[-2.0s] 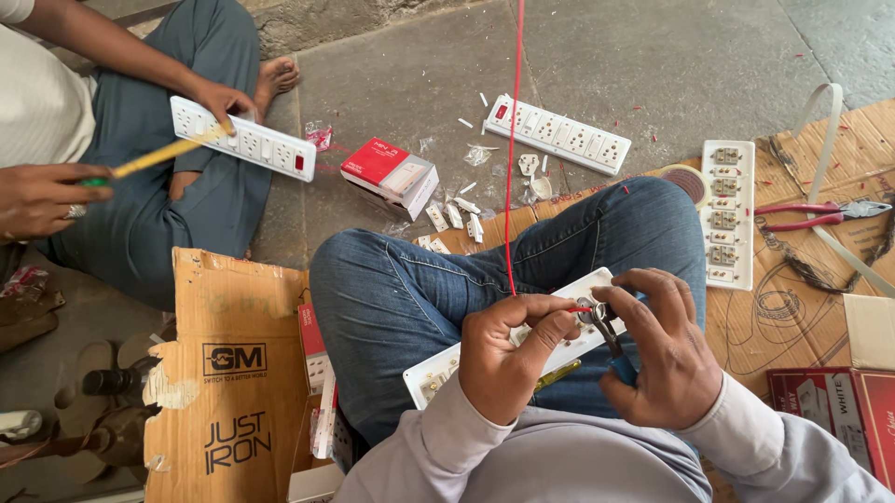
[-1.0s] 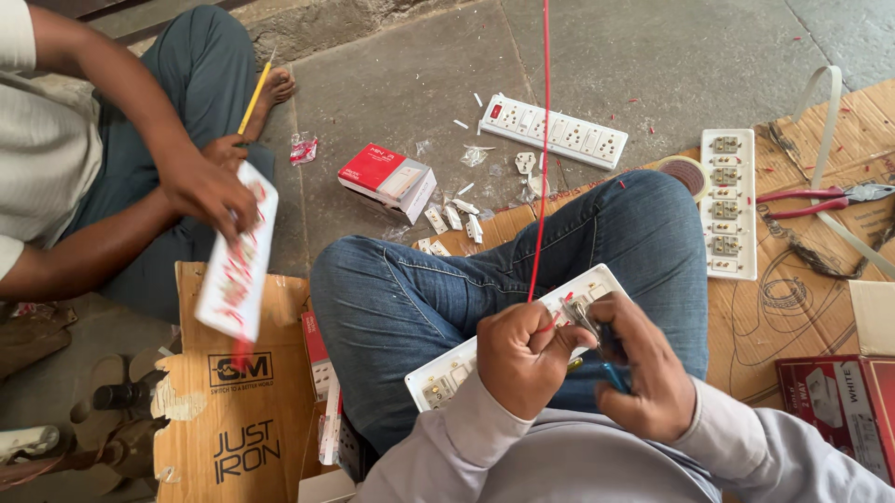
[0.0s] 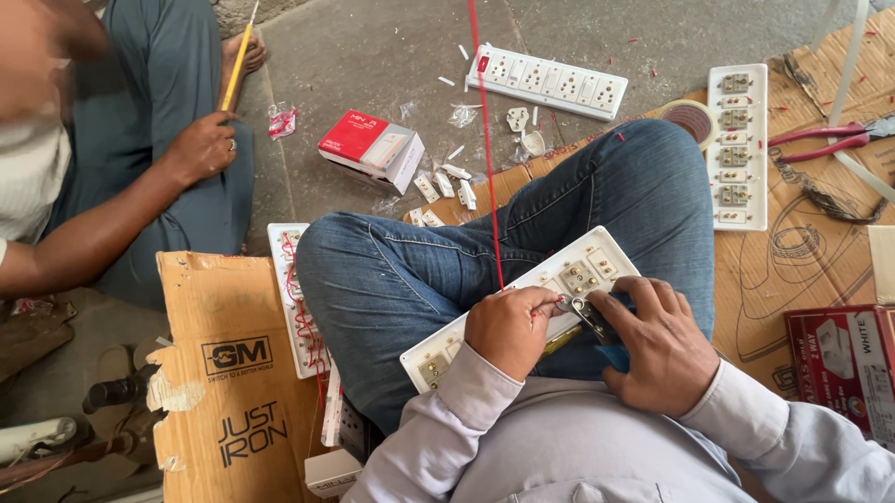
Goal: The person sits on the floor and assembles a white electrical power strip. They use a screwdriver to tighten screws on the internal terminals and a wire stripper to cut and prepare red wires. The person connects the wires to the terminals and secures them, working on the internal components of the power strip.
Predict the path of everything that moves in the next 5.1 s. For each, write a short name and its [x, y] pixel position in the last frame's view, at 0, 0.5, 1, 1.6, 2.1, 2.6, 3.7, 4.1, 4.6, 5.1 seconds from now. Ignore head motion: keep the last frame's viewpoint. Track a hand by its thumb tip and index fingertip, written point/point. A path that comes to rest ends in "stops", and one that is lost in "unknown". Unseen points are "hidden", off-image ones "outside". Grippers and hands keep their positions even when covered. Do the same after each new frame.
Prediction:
white power strip panel with exposed terminals: [538, 282] [538, 282] [538, 282] [538, 282] [538, 282] [538, 282] [533, 307] [529, 305] [520, 303] [520, 303]
long red wire: [488, 154] [490, 156] [486, 154] [490, 152] [487, 149] [487, 152] [456, 154] [426, 172] [439, 191] [446, 197]
blue-handled wire stripper: [603, 333] [600, 332] [600, 333] [597, 333] [591, 340] [595, 335] [651, 300] [598, 355] [555, 355] [555, 354]
left hand: [551, 303]/[556, 296] [549, 305]/[553, 301] [543, 307]/[551, 301] [541, 306]/[555, 300] [546, 305]/[550, 299] [545, 307]/[549, 302] [534, 290]/[510, 261] [529, 335]/[511, 322] [508, 337]/[504, 328] [503, 331]/[498, 327]
right hand: [612, 373]/[590, 287] [611, 362]/[587, 293] [610, 366]/[591, 298] [605, 373]/[599, 309] [603, 382]/[588, 310] [604, 368]/[581, 301] [643, 339]/[655, 261] [610, 392]/[580, 306] [574, 397]/[529, 313] [571, 390]/[535, 316]

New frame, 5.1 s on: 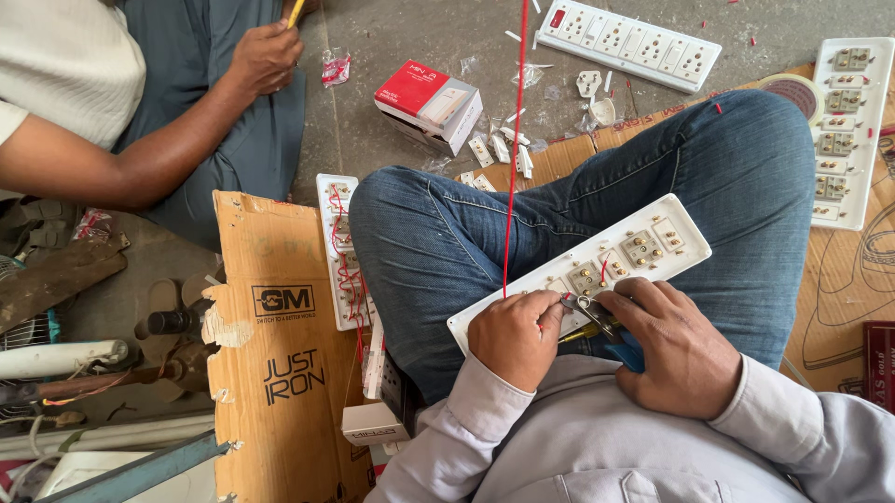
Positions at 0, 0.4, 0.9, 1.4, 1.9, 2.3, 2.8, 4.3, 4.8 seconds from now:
long red wire: [515, 156] [509, 156] [505, 154] [490, 147] [447, 158] [445, 178] [458, 190] [467, 174] [424, 154]
blue-handled wire stripper: [614, 333] [614, 332] [614, 331] [673, 319] [655, 351] [561, 368] [531, 370] [551, 369] [698, 362]
left hand: [560, 303]/[555, 298] [561, 303]/[555, 298] [561, 302]/[557, 300] [565, 299]/[548, 274] [516, 326]/[503, 310] [513, 331]/[506, 324] [505, 334]/[501, 327] [499, 338]/[508, 322] [503, 343]/[467, 307]
right hand: [626, 370]/[597, 291] [626, 368]/[596, 292] [628, 363]/[601, 298] [664, 360]/[660, 283] [663, 393]/[636, 304] [593, 402]/[556, 318] [580, 389]/[537, 317] [587, 394]/[568, 326] [676, 379]/[695, 296]

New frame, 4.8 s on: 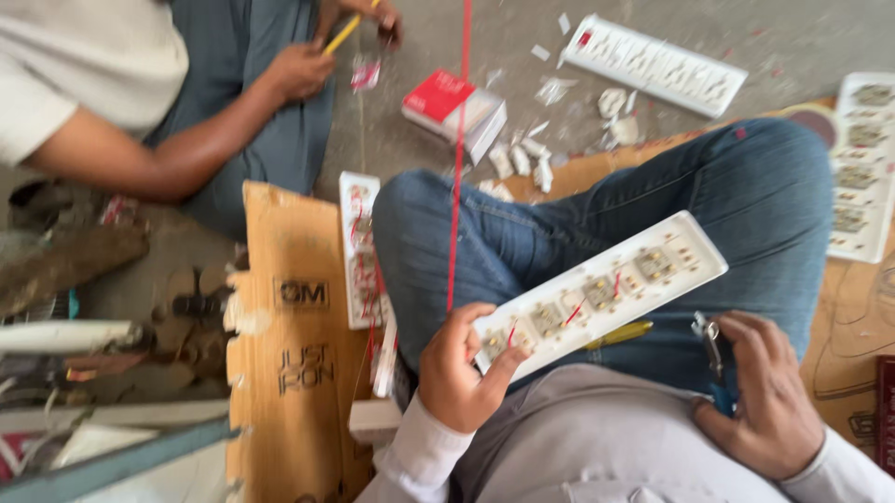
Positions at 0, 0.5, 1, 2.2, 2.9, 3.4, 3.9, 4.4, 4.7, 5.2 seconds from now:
white power strip panel with exposed terminals: [596, 295] [706, 263] stops
long red wire: [459, 161] [667, 107] [778, 115] outside outside [886, 108] [810, 103] [876, 126] [826, 126] [701, 105]
blue-handled wire stripper: [717, 370] [811, 402] stops
left hand: [522, 345]/[489, 309] [608, 352]/[667, 305] [645, 315]/[636, 268] [729, 296]/[728, 292] [682, 312]/[714, 294] [668, 299]/[675, 293] [687, 313]/[698, 306] [667, 282]/[670, 282] [665, 276]/[668, 260] [702, 287]/[687, 275]
right hand: [692, 397]/[713, 314] [678, 360]/[672, 288] [688, 316]/[672, 302] [745, 312]/[767, 304] [713, 320]/[764, 320] [704, 333]/[719, 316] [702, 326]/[711, 328] [737, 296]/[734, 279] [705, 281]/[706, 272] [681, 289]/[683, 282]

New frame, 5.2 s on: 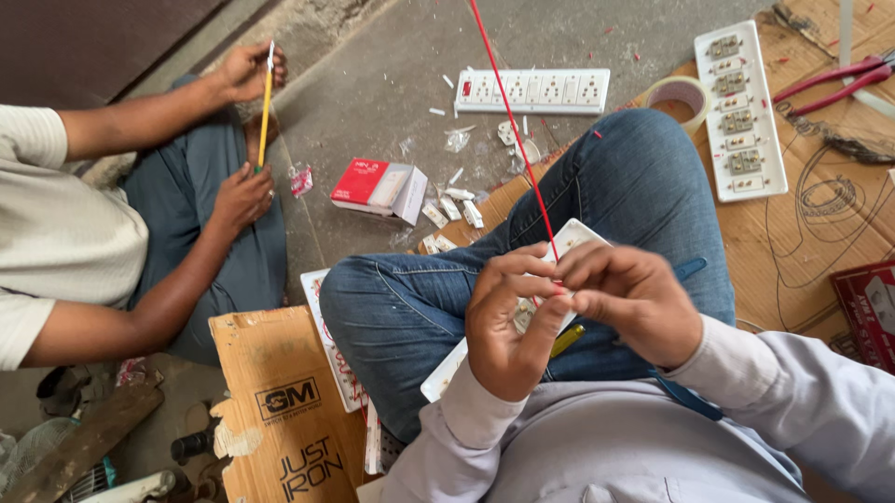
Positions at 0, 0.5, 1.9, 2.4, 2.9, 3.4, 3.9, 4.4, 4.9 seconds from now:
white power strip panel with exposed terminals: [524, 314] [539, 290] [544, 281] [541, 281] [540, 278] [555, 289] [563, 303] [540, 299] [557, 300]
long red wire: [520, 142] [429, 175] [436, 175] [442, 175] [441, 170] [453, 168] [465, 181] [469, 190] [459, 187]
small yellow screwdriver: [564, 342] [560, 347] [597, 225] [594, 224] [594, 222] [617, 230] [678, 289] [583, 311] [611, 303]
left hand: [570, 300]/[557, 292] [545, 297]/[542, 299] [552, 297]/[549, 297] [552, 296]/[550, 293] [552, 297]/[550, 293] [563, 311]/[557, 301] [567, 325]/[563, 313] [565, 328]/[560, 328] [575, 327]/[565, 323]
right hand: [578, 297]/[579, 290] [583, 361]/[567, 336] [633, 239]/[625, 239] [629, 237]/[623, 238] [631, 238]/[623, 238] [649, 254]/[632, 259] [688, 263]/[684, 256] [592, 327]/[583, 312] [608, 315]/[598, 296]

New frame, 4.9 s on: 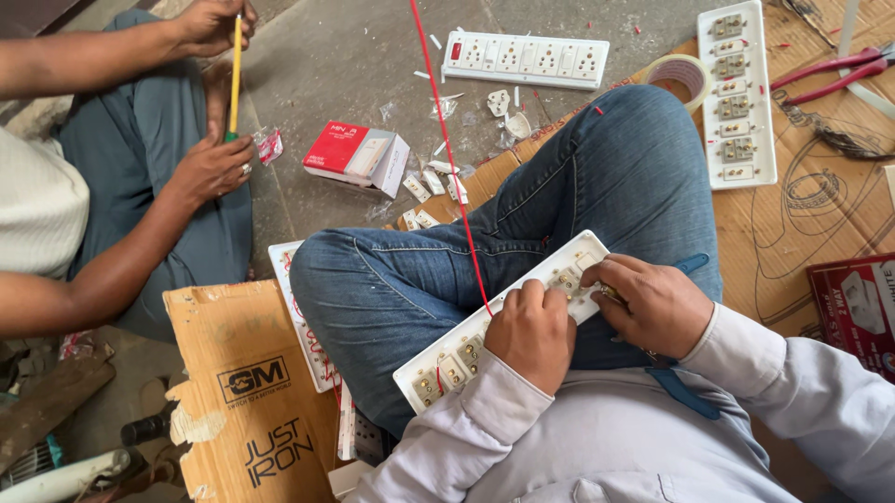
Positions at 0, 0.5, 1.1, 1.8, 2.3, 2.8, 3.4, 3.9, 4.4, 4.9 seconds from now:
white power strip panel with exposed terminals: [548, 286] [558, 278] [549, 281] [543, 281] [541, 277] [536, 276] [479, 332] [481, 335] [481, 332] [513, 302]
long red wire: [450, 162] [451, 147] [464, 168] [469, 170] [468, 169] [469, 167] [471, 164] [472, 165] [472, 167] [458, 164]
small yellow screwdriver: [603, 291] [637, 275] [587, 296] [553, 303] [551, 301] [545, 299] hidden hidden hidden [558, 393]
left hand: [565, 315]/[556, 311] [571, 304]/[560, 302] [575, 305]/[567, 292] [578, 306]/[572, 297] [575, 305]/[572, 292] [568, 308]/[567, 299] [568, 308]/[568, 306] [572, 311]/[573, 300] [572, 310]/[571, 303] [531, 327]/[548, 285]
right hand: [599, 303]/[589, 283] [608, 281]/[611, 280] [624, 305]/[622, 279] [646, 316]/[593, 298] [624, 313]/[594, 301] [621, 316]/[598, 302] [618, 317]/[610, 304] [620, 321]/[590, 285] [612, 315]/[610, 308] [591, 392]/[580, 370]

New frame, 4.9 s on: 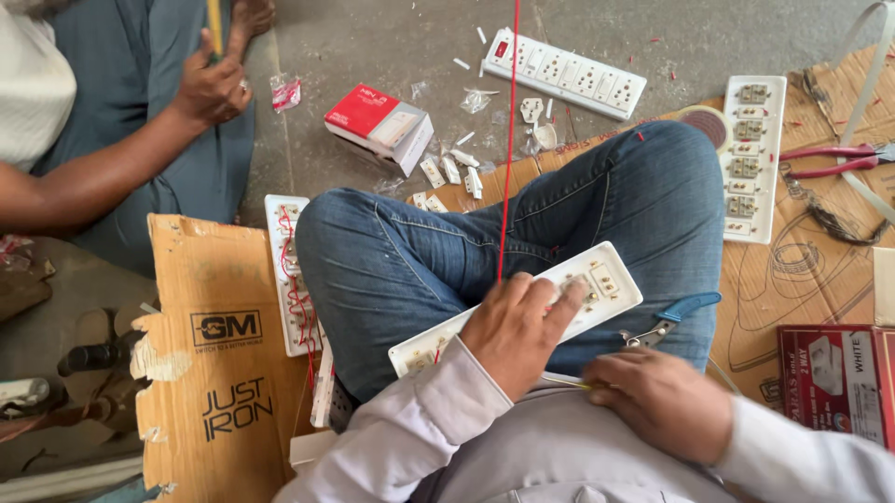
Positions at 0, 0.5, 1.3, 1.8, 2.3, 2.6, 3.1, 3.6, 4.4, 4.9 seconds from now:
white power strip panel with exposed terminals: [543, 293] [550, 293] [545, 298] [540, 301] [540, 301] [540, 301] [540, 301] [540, 301] [560, 286] [566, 266]
long red wire: [510, 147] [496, 134] [476, 140] [487, 139] [485, 135] [517, 140] [532, 139] [560, 137] [503, 112] [524, 106]
blue-handled wire stripper: [663, 327] [663, 327] [675, 334] [660, 338] [700, 347] [728, 359] [717, 360] [738, 319] [763, 306] [740, 300]
small yellow screwdriver: [590, 386] [586, 365] stops
left hand: [548, 322]/[574, 284] [536, 315]/[533, 314] [548, 316]/[543, 313] [552, 319]/[547, 317] [544, 317]/[539, 315] [553, 336]/[554, 330] [553, 333]/[554, 325] [574, 307]/[522, 334] [561, 301]/[553, 287] [580, 284]/[578, 276]
right hand: [591, 396]/[581, 374] [658, 413]/[635, 290] [637, 376]/[597, 347] [611, 382]/[573, 354] [633, 394]/[587, 345] [632, 397]/[602, 311] [619, 371]/[594, 305] [629, 369]/[608, 302] [651, 358]/[630, 273] [644, 347]/[619, 268]

